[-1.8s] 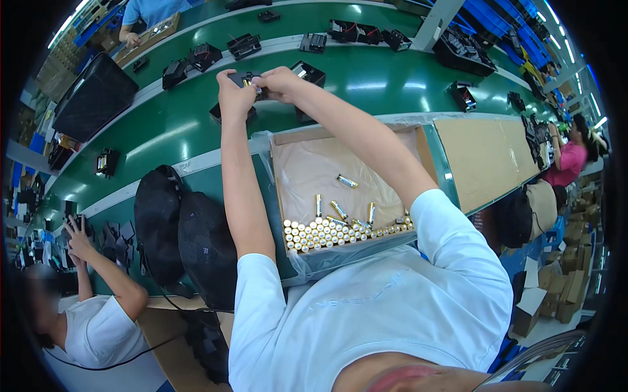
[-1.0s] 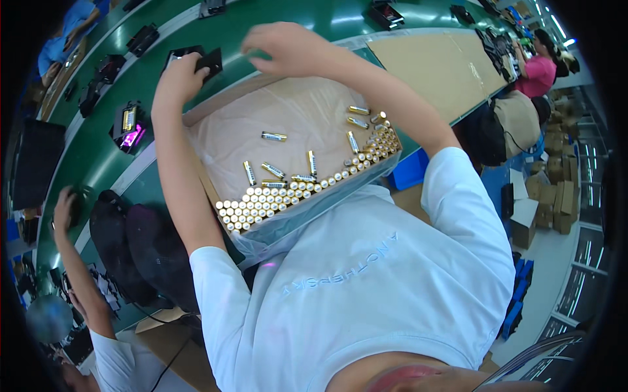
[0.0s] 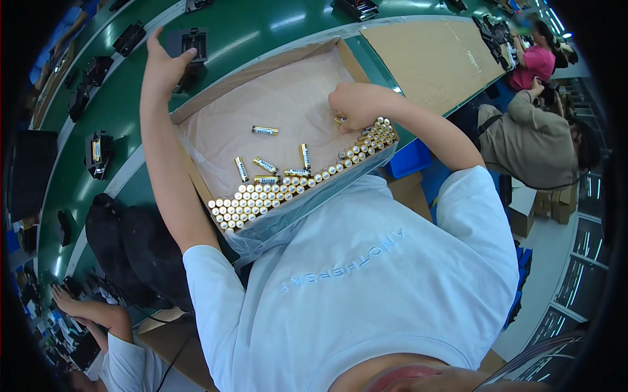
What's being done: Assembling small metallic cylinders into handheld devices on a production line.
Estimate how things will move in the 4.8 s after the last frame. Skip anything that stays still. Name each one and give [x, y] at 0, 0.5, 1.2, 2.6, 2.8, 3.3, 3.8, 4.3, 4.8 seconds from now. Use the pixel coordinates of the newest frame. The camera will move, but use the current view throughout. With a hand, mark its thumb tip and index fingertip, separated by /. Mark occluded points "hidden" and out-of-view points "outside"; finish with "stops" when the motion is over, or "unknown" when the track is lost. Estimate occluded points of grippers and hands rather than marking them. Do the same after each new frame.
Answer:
black plastic device: [189, 54] [193, 59] [174, 62] [166, 90] [165, 93] [66, 213] stops
black plastic device: [357, 8] [357, 8] [357, 8] [357, 8] [357, 8] [357, 8] [357, 8] [357, 8] [208, 43]
handful of gold batteries: [339, 120] [193, 29] [178, 48] hidden hidden [57, 215] stops
handful of gold batteries: [265, 130] [265, 130] [265, 130] [263, 130] [272, 137] [264, 158] [253, 156] [243, 156] [224, 31]
left hand: [191, 47]/[173, 32] [187, 32]/[183, 33] [185, 41]/[171, 43] [156, 61]/[141, 59] [143, 65]/[128, 69] [151, 55]/[139, 50] [189, 55]/[189, 44] [198, 30]/[199, 19] [188, 52]/[183, 46]
right hand: [347, 133]/[352, 122] [196, 41]/[212, 41] [192, 49]/[185, 38] [267, 139]/[272, 119] [275, 135]/[274, 121] [273, 159]/[263, 144] [267, 168]/[258, 158] [257, 166]/[254, 156] [220, 44]/[218, 50]

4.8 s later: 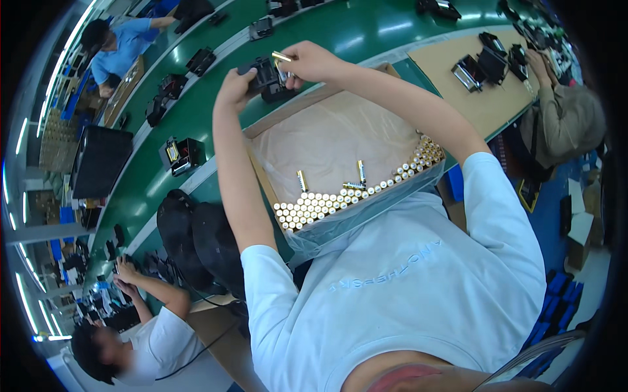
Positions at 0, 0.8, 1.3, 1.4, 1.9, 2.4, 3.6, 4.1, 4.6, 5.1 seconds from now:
black plastic device: [267, 78] [173, 152] [183, 132] [179, 134] [194, 129] [214, 128] [125, 216] stops
black plastic device: [439, 8] [439, 8] [439, 8] [439, 8] [439, 8] [439, 8] [439, 8] [439, 8] [439, 8] [307, 53]
handful of gold batteries: [283, 62] [207, 92] [210, 71] [212, 68] [225, 90] [228, 102] hidden [122, 215] stops
handful of gold batteries: [361, 172] [361, 172] [361, 172] [361, 172] [361, 172] [361, 172] [349, 168] [347, 182] [343, 170] [342, 165]
left hand: [255, 78]/[250, 72] [231, 77]/[228, 79] [241, 73]/[229, 76] [250, 72]/[236, 71] [254, 77]/[237, 69] [237, 83]/[223, 80] [216, 89]/[203, 82] [230, 87]/[219, 80] [290, 55]/[301, 35] [287, 55]/[283, 52]
right hand: [281, 73]/[280, 78] [238, 77]/[230, 70] [243, 60]/[235, 57] [242, 57]/[236, 59] [250, 65]/[255, 64] [301, 170]/[280, 171] [355, 162]/[352, 154] [356, 186]/[349, 173] [362, 170]/[352, 166] [360, 169]/[349, 165]

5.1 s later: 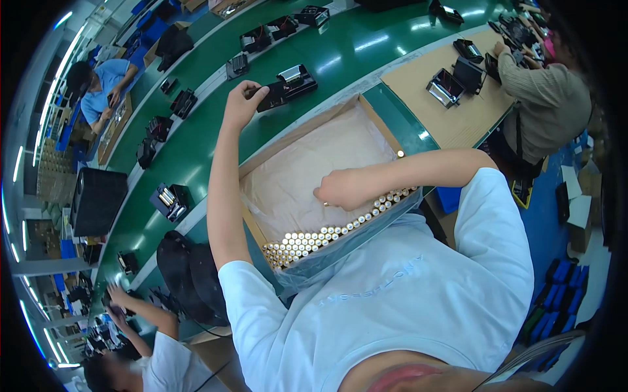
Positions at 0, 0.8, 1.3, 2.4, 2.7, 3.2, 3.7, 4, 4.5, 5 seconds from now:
black plastic device: [286, 87] [241, 128] [224, 143] [233, 125] [235, 123] [240, 121] [235, 126] [251, 120] [255, 120] [240, 133]
handful of gold batteries: [325, 201] [245, 94] [242, 123] [231, 113] [234, 114] [240, 116] [232, 122] [251, 118] hidden hidden
gold battery: hidden hidden hidden hidden hidden hidden [320, 143] [309, 118] [251, 115] [232, 124]
left hand: [265, 93]/[261, 90] [233, 106]/[236, 105] [224, 115]/[219, 116] [244, 116]/[222, 107] [246, 117]/[222, 106] [233, 111]/[221, 107] [219, 118]/[215, 117] [230, 109]/[233, 106] [232, 108]/[241, 104] [217, 118]/[213, 118]
right hand: [343, 202]/[332, 199] [244, 106]/[241, 98] [244, 125]/[233, 122] [228, 102]/[226, 98] [239, 101]/[240, 94] [239, 106]/[239, 104] [318, 150]/[310, 147] [301, 128]/[287, 115] [250, 123]/[242, 114] [252, 137]/[244, 127]

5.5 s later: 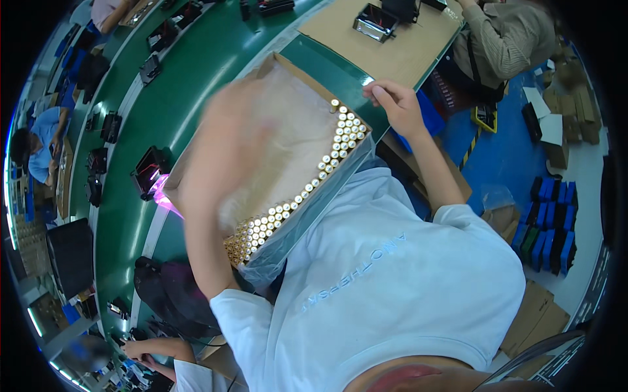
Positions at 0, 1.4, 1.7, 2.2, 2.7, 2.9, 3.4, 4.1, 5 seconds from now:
black plastic device: [272, 6] [272, 6] [272, 6] [272, 6] [272, 6] [272, 6] [164, 100] [141, 144] [136, 160]
pile of gold batteries: [289, 206] [292, 183] [285, 194] [284, 190] [269, 192] stops
handful of gold batteries: hidden [290, 102] [290, 102] [290, 102] [286, 110] [289, 114] [280, 106] [142, 104] [142, 130]
left hand: [263, 132]/[255, 91] [277, 228]/[274, 177] [264, 235]/[257, 189] [268, 240]/[257, 200] [173, 99]/[158, 85] [163, 92]/[153, 85] [159, 95]/[148, 89] [155, 121]/[149, 113] [138, 122]/[135, 123]
right hand: [370, 91]/[359, 91] [349, 173]/[347, 171] [352, 176]/[350, 172] [360, 169]/[356, 163] [293, 115]/[292, 91] [297, 120]/[296, 99] [290, 112]/[295, 101] [142, 111]/[152, 104] [149, 126]/[138, 125]

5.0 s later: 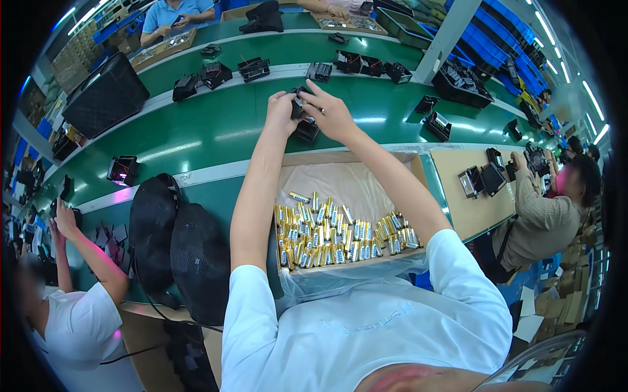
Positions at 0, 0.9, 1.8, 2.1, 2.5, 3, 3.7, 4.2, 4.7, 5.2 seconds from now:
black plastic device: [303, 114] [301, 113] [262, 131] [250, 130] [235, 132] [244, 123] [231, 134] [247, 150] stops
black plastic device: [433, 120] [433, 120] [433, 120] [433, 120] [433, 120] [433, 120] [433, 120] [433, 120] [365, 146] [392, 157]
handful of gold batteries: [301, 102] [301, 103] [351, 106] [252, 116] [235, 117] [251, 94] hidden hidden hidden hidden
left hand: [294, 93]/[284, 90] [303, 108]/[286, 86] [238, 112]/[233, 101] [223, 114]/[216, 104] [215, 117]/[208, 110] [236, 102]/[229, 97] [215, 114]/[205, 107] [276, 111]/[284, 97] [292, 107]/[285, 98] [300, 98]/[297, 95]
right hand: [309, 107]/[303, 96] [302, 95]/[300, 97] [350, 114]/[350, 110] [259, 121]/[260, 116] [243, 123]/[248, 119] [252, 96]/[254, 92] [266, 106]/[270, 96] [311, 173]/[309, 165] [302, 193]/[307, 187] [300, 183]/[308, 181]

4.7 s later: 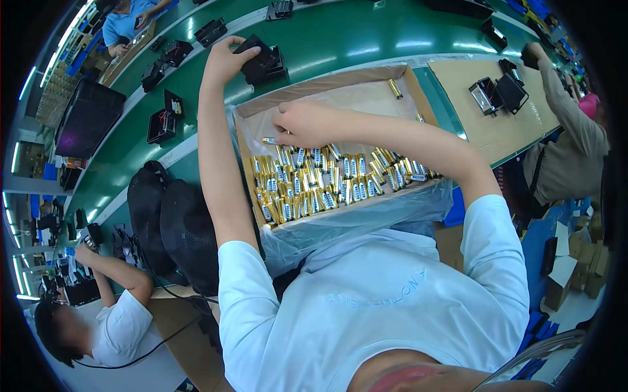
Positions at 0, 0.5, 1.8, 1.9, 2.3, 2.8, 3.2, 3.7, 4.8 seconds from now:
black plastic device: [260, 61] [268, 57] [265, 70] [265, 72] [266, 75] [263, 77] [257, 73] [252, 71] [307, 28]
handful of gold batteries: [272, 140] [275, 130] [404, 102] [409, 120] [412, 126] [407, 120] [395, 110] [383, 90] [302, 22]
left hand: [253, 53]/[245, 48] [251, 42]/[252, 40] [258, 46]/[254, 40] [257, 46]/[253, 41] [257, 46]/[253, 41] [257, 46]/[253, 41] [255, 47]/[252, 42] [254, 47]/[252, 40] [284, 33]/[278, 34]
right hand: [280, 137]/[287, 129] [278, 128]/[288, 123] [410, 106]/[417, 105] [411, 118]/[422, 115] [413, 138]/[429, 137] [410, 129]/[424, 128] [393, 116]/[414, 118] [384, 94]/[402, 96] [289, 35]/[298, 37]

